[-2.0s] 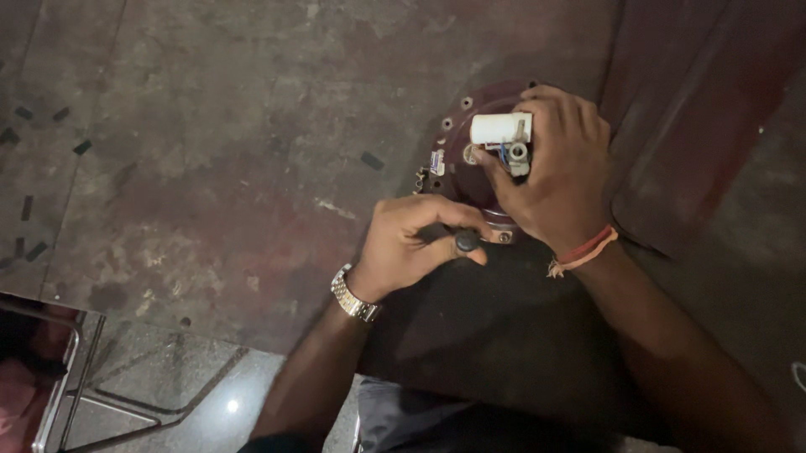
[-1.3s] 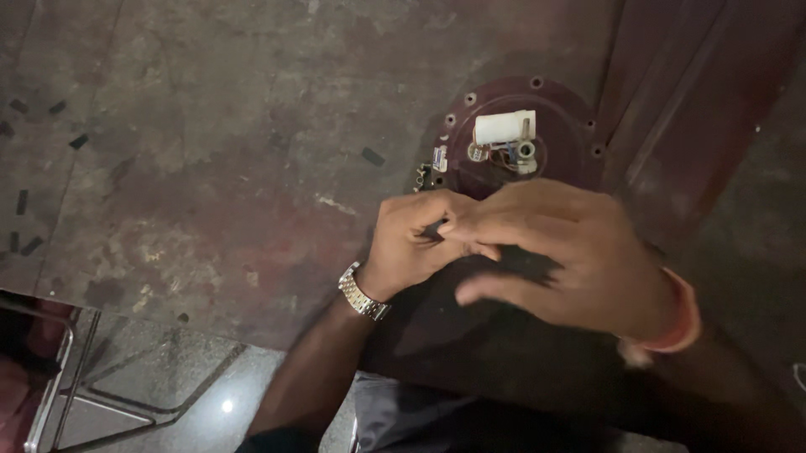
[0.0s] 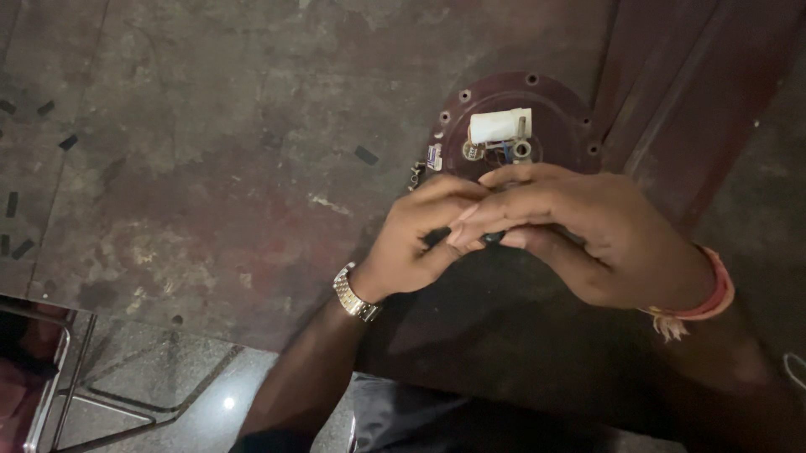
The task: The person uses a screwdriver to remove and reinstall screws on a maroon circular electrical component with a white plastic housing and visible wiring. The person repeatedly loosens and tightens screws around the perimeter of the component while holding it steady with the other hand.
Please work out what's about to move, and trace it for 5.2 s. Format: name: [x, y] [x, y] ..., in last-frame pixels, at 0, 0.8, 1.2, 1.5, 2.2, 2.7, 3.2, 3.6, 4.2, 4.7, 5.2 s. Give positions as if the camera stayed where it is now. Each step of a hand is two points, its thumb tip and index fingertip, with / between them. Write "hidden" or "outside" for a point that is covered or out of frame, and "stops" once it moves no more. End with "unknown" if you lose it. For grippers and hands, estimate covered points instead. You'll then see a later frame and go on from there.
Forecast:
left hand: [481, 243]/[479, 225] [479, 247]/[463, 231] [485, 254]/[480, 215] [477, 244]/[474, 229] [473, 244]/[474, 229] [482, 260]/[483, 220] [482, 253]/[480, 226] [476, 242]/[483, 215] [483, 255]/[484, 213] [488, 255]/[479, 216] [483, 249]/[481, 208]
right hand: [501, 236]/[475, 210] [503, 248]/[478, 204] [492, 263]/[478, 225] [505, 247]/[481, 194] [506, 255]/[480, 190] [503, 258]/[490, 184] [506, 276]/[491, 205] [512, 248]/[485, 182] [511, 240]/[495, 178] [500, 259]/[492, 198] [515, 249]/[488, 190]

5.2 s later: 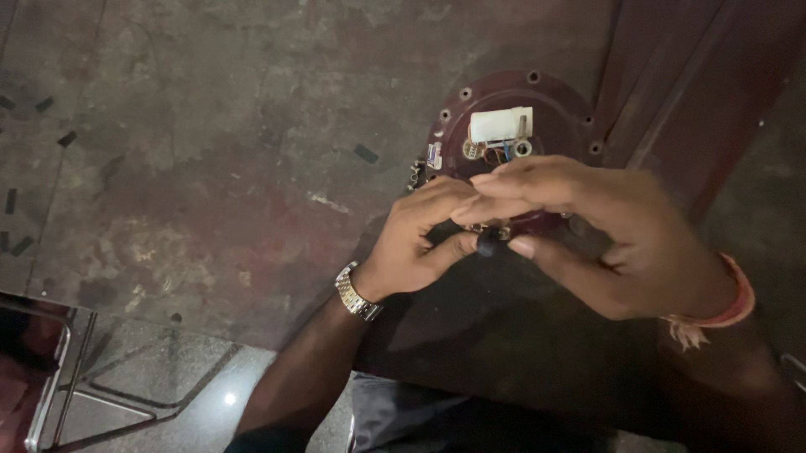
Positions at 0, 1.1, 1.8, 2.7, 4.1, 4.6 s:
maroon fan motor with white capacitor: [516, 156] [516, 156] [516, 156] [516, 156] [535, 152] [539, 151]
black-handled screwdriver: [486, 244] [558, 202] [559, 200] [487, 220] [430, 162] [446, 179]
left hand: [484, 248]/[482, 207] [475, 239]/[479, 226] [438, 226]/[437, 209] [481, 240]/[484, 208] [440, 174]/[444, 150] [453, 193]/[460, 160]
right hand: [516, 247]/[489, 187] [575, 165]/[586, 82] [577, 146]/[594, 78] [495, 181]/[511, 134] [519, 146]/[543, 89] [518, 147]/[540, 77]

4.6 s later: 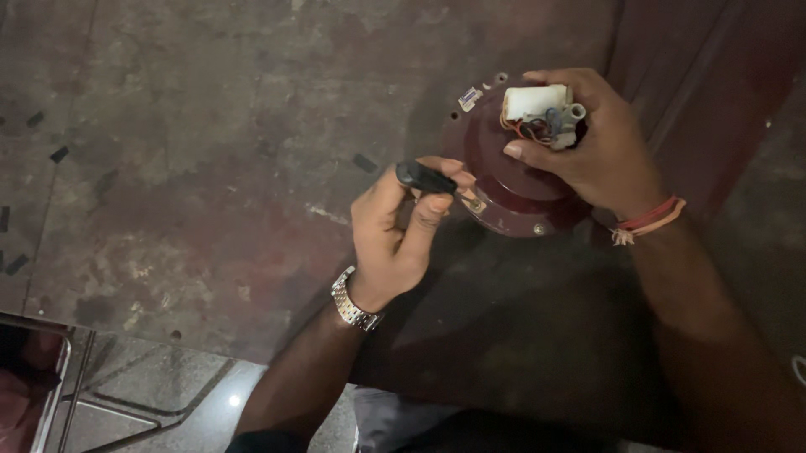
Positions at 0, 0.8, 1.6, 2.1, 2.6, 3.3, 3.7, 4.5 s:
maroon fan motor with white capacitor: [528, 154] [520, 158] [516, 159] [514, 158] [513, 158] [501, 160] stops
black-handled screwdriver: [436, 182] [507, 180] [477, 212] [450, 232] [443, 213] [464, 213] stops
small copper-coloured plate: [471, 200] [471, 200] hidden hidden [454, 244] [448, 242] [455, 243] [459, 223]
small metal screw: [477, 205] [477, 205] hidden hidden hidden hidden hidden [449, 218]
left hand: [442, 195]/[450, 163] [495, 199]/[520, 187] [473, 226]/[495, 214] [460, 231]/[467, 227] [462, 231]/[459, 213] [460, 225]/[458, 210] [468, 225]/[463, 203] [464, 247]/[446, 206]
right hand: [508, 151]/[528, 82] [497, 172]/[512, 91] [484, 178]/[497, 104] [486, 173]/[498, 105] [483, 173]/[502, 102] [476, 285]/[491, 184] [463, 215]/[460, 203] [470, 210]/[466, 188]

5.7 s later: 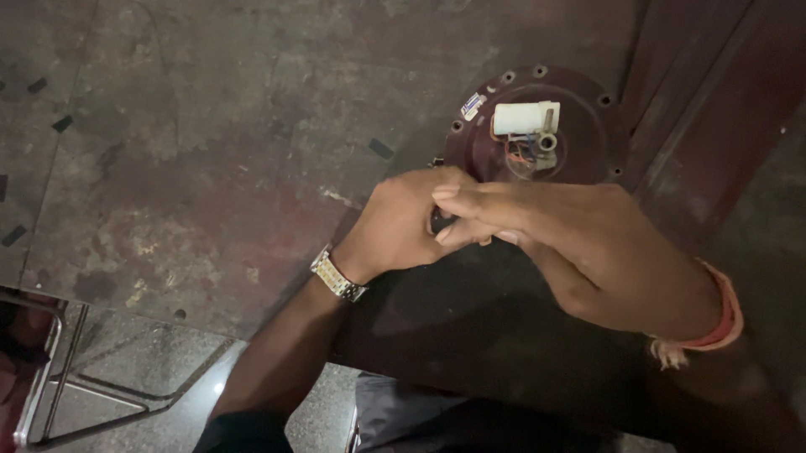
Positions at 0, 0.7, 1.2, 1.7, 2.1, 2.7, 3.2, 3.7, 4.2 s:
black-handled screwdriver: hidden [469, 195] [488, 206] [483, 206] [483, 217] [489, 215] [508, 197] [546, 201] [536, 188]
small copper-coloured plate: [485, 239] [483, 228] [489, 223] stops
left hand: [477, 234]/[472, 196] [472, 211]/[467, 199] [476, 215]/[469, 197] [479, 218]/[473, 200] [475, 223]/[474, 193] [478, 223]/[467, 200] [468, 229]/[477, 200] [477, 226]/[473, 208] [474, 223]/[474, 209]
right hand: [510, 229]/[454, 193] [502, 229]/[480, 155] [483, 221]/[482, 186] [489, 234]/[477, 178] [491, 226]/[464, 183] [477, 241]/[474, 188] [538, 204]/[502, 147] [592, 153]/[625, 70] [557, 149]/[573, 75]

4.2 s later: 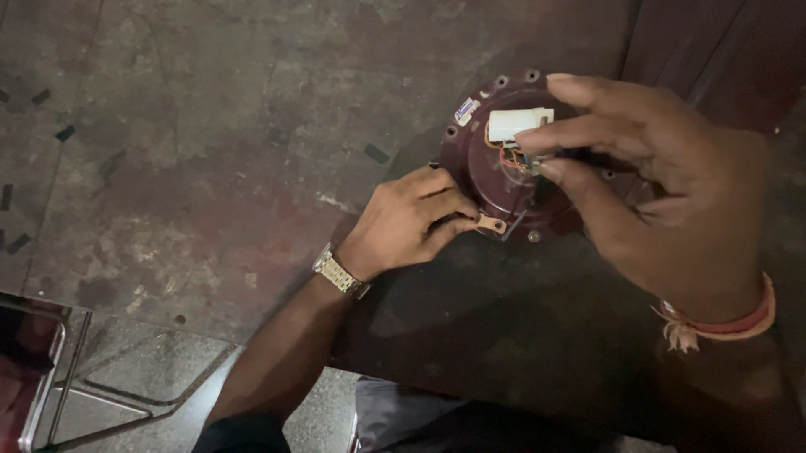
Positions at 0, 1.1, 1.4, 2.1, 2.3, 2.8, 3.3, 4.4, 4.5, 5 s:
black-handled screwdriver: [529, 191] [537, 208] [535, 205] [531, 200] [536, 196] [533, 196] [516, 206] [535, 229] [531, 242] [450, 191]
small copper-coloured plate: [491, 224] [479, 230] [471, 223] [483, 218] [484, 215] [478, 213] [458, 208] hidden hidden [460, 241]
left hand: [471, 226]/[471, 213] [468, 223]/[467, 209] [458, 212]/[464, 196] [467, 208]/[471, 193] [467, 206]/[466, 192] [465, 203]/[463, 201] [440, 204]/[432, 198] [518, 264]/[522, 254] [507, 260]/[518, 254] [449, 191]/[454, 181]
right hand: [549, 153]/[562, 82] [549, 156]/[546, 118] [541, 176]/[500, 147] [474, 220]/[475, 193] [475, 216]/[477, 185] [476, 217]/[477, 190] [464, 228]/[465, 197] [480, 171]/[473, 151] [479, 175]/[472, 150] [536, 181]/[594, 38]

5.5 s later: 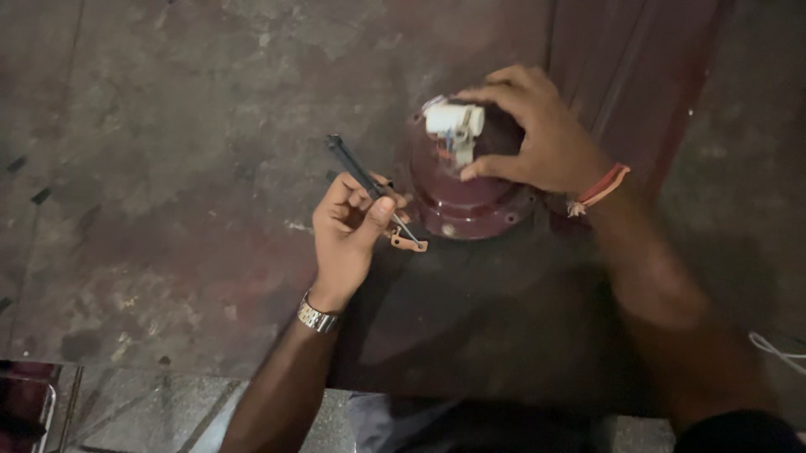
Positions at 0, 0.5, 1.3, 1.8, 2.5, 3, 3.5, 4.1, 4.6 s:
black-handled screwdriver: [369, 185] [384, 186] [400, 201] [428, 210] [439, 211] stops
left hand: [387, 199]/[382, 184] [413, 203]/[400, 172] [429, 210]/[432, 194] [447, 226]/[457, 189] [446, 228]/[455, 204] [449, 230]/[451, 214] [447, 233]/[451, 219] [436, 230]/[445, 218] [442, 237]/[443, 219]
right hand: [471, 177]/[469, 100] [481, 161]/[483, 101] [451, 164]/[473, 84] [439, 179]/[454, 101] [441, 175]/[452, 105] [439, 173]/[454, 104] [434, 177]/[450, 108] [438, 176]/[454, 104] [463, 254]/[450, 132]

